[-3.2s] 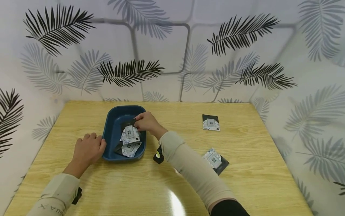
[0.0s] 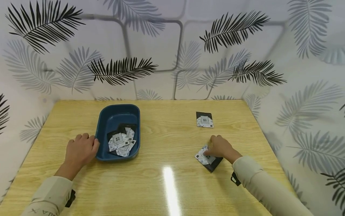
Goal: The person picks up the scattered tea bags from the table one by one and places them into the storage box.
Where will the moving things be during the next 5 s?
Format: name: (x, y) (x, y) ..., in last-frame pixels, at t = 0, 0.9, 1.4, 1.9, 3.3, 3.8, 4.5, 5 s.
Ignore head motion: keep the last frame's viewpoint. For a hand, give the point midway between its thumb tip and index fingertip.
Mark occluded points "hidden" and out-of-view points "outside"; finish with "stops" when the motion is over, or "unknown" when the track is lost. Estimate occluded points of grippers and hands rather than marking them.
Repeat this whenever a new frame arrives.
black and white tea bag packet: (209, 158) (210, 158) (209, 156) (204, 151) (174, 134) (149, 128) (123, 124) (123, 124)
right hand: (206, 145) (206, 148) (207, 147) (205, 141) (178, 124) (156, 121) (135, 117) (133, 119)

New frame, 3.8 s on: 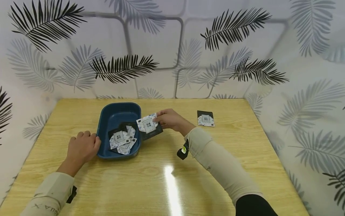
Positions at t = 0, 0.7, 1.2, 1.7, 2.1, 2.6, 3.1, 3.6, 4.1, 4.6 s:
black and white tea bag packet: (149, 126) (124, 122) (124, 121) (123, 120) (122, 120) (121, 123) stops
right hand: (157, 119) (135, 115) (134, 117) (134, 117) (132, 116) (135, 113) (147, 107) (173, 103) (196, 98) (205, 100)

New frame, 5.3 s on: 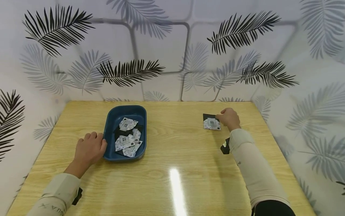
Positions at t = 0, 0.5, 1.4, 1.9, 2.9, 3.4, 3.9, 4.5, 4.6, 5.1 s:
black and white tea bag packet: (211, 122) (211, 122) (210, 123) (209, 124) (205, 126) (197, 120) (191, 119) (183, 116) (182, 116) (177, 113)
right hand: (216, 114) (212, 121) (213, 122) (211, 125) (210, 122) (202, 117) (196, 113) (189, 109) (188, 109) (183, 105)

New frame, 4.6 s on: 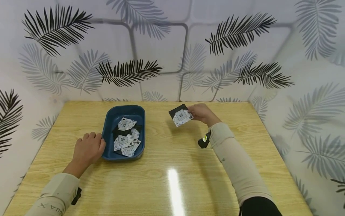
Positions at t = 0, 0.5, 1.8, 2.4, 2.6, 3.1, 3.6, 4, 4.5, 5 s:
black and white tea bag packet: (181, 115) (176, 112) (155, 114) (139, 120) (136, 121) (135, 127) (132, 127) (132, 127) (129, 125) hidden
right hand: (187, 109) (182, 105) (162, 107) (149, 111) (146, 113) (142, 117) (140, 119) (141, 123) (139, 120) unknown

